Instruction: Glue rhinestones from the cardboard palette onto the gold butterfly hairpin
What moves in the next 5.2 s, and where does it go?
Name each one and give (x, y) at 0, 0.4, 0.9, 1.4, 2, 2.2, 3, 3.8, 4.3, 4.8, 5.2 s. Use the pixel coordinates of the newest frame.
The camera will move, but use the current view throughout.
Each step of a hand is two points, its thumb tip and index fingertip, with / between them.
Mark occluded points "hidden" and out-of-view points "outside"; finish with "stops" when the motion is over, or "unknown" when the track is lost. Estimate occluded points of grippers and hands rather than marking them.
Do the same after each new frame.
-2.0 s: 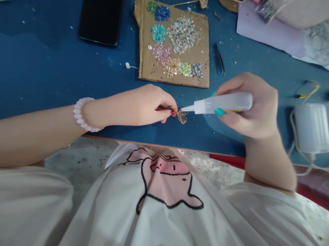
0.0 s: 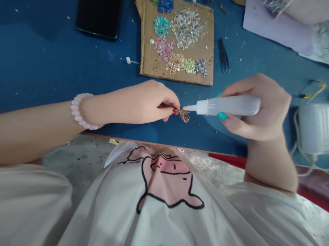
white glue bottle: (228, 106) (228, 106) (240, 97) (254, 87) (258, 55) (263, 47) (271, 85) (250, 100) (247, 102) stops
gold butterfly hairpin: (184, 115) (184, 114) (185, 109) (191, 96) (181, 61) (188, 48) (187, 73) (190, 88) stops
left hand: (173, 110)/(172, 118) (173, 111)/(171, 118) (173, 107)/(174, 111) (175, 98)/(180, 101) (187, 64)/(181, 66) (194, 60)/(179, 65) (188, 88)/(185, 83) (187, 100)/(185, 103) (186, 103)/(185, 104) (183, 103)/(188, 103) (181, 103)/(189, 101)
right hand: (217, 114)/(220, 102) (218, 112)/(220, 102) (226, 108)/(230, 91) (241, 98)/(243, 79) (253, 75)/(258, 45) (259, 73)/(258, 45) (259, 96)/(263, 74) (228, 110)/(249, 88) (230, 112)/(249, 89) (235, 112)/(248, 91) (230, 113)/(245, 90)

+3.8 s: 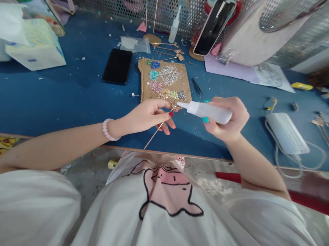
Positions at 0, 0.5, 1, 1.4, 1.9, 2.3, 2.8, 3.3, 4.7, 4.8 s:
right hand: (199, 119)/(205, 105) (200, 120)/(204, 106) (202, 120)/(203, 106) (201, 121)/(203, 106) (201, 121)/(203, 105) (198, 123)/(202, 106) (198, 124)/(200, 109) (198, 126)/(203, 108) (197, 126)/(207, 118) (197, 125)/(206, 117)

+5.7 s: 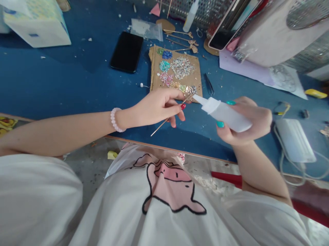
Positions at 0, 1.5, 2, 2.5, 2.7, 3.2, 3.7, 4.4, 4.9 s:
white glue bottle: (225, 113) (232, 98) (231, 90) (249, 70) (244, 72) (244, 71) (246, 69) (260, 65) (252, 68)
gold butterfly hairpin: (188, 97) (187, 97) (187, 96) (182, 118) stops
left hand: (181, 109)/(187, 107) (182, 107)/(187, 107) (184, 106)/(185, 110) (175, 117)/(175, 121) (175, 117)/(175, 119) (176, 119)/(174, 119) (176, 117)/(177, 114) (168, 66)/(162, 80) (144, 83)/(143, 87)
right hand: (209, 125)/(232, 106) (222, 109)/(234, 91) (218, 104)/(234, 81) (233, 90)/(252, 68) (231, 88)/(248, 68) (232, 87)/(243, 69) (235, 85)/(244, 69) (259, 74)/(249, 75) (251, 79)/(242, 76)

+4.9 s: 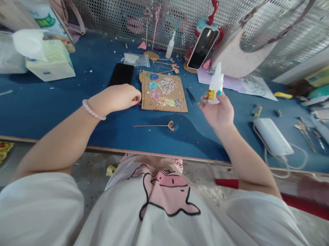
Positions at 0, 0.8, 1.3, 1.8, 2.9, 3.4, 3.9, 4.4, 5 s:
white glue bottle: (216, 85) (191, 105) (184, 112) stops
small white cap with tether: (139, 103) (167, 102) (167, 102) (168, 105) (166, 101) (167, 102) stops
left hand: (137, 101)/(136, 104) (167, 106)/(164, 104) (170, 109)/(167, 105) (169, 110)/(168, 106) (171, 107)/(165, 106) (171, 109)/(165, 106) (168, 107)/(165, 105) (167, 107)/(165, 105) (166, 106)/(165, 104)
right hand: (216, 92)/(212, 90) (193, 116)/(190, 107) (187, 122)/(183, 110) (185, 123)/(182, 112) (184, 122)/(184, 109) stops

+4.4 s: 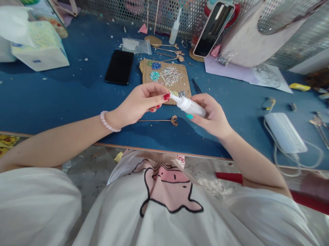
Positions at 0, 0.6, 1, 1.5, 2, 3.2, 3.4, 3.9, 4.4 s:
white glue bottle: (190, 107) (191, 107) (191, 108) (192, 109) (192, 109) (191, 111) (192, 110) (189, 111) (187, 113)
small white cap with tether: (170, 94) (170, 96) (170, 97) (170, 101) (170, 103) (169, 102) (169, 101) (166, 105) (165, 110)
left hand: (170, 100)/(168, 97) (169, 98)/(168, 96) (168, 99)/(169, 98) (166, 100)/(169, 99) (167, 101)/(168, 102) (168, 100)/(166, 101) (167, 100)/(168, 98) (165, 97)/(157, 110) (162, 107)/(155, 113)

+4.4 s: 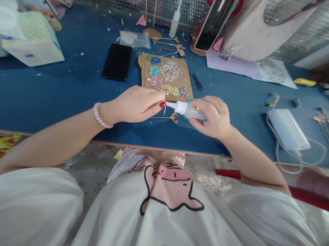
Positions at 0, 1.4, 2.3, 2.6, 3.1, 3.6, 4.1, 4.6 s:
white glue bottle: (188, 110) (183, 114) (187, 112) (194, 109) (209, 83) (225, 69) (232, 70) (232, 73)
left hand: (162, 104)/(155, 110) (157, 107)/(156, 110) (159, 107)/(158, 109) (162, 107)/(162, 108) (163, 113)/(162, 110) (163, 113)/(160, 112) stops
right hand: (189, 114)/(187, 104) (189, 117)/(182, 112) (190, 114)/(187, 111) (194, 111)/(192, 105) (216, 87)/(205, 90) (223, 73)/(217, 75) (221, 74)/(227, 73) (227, 76)/(247, 66)

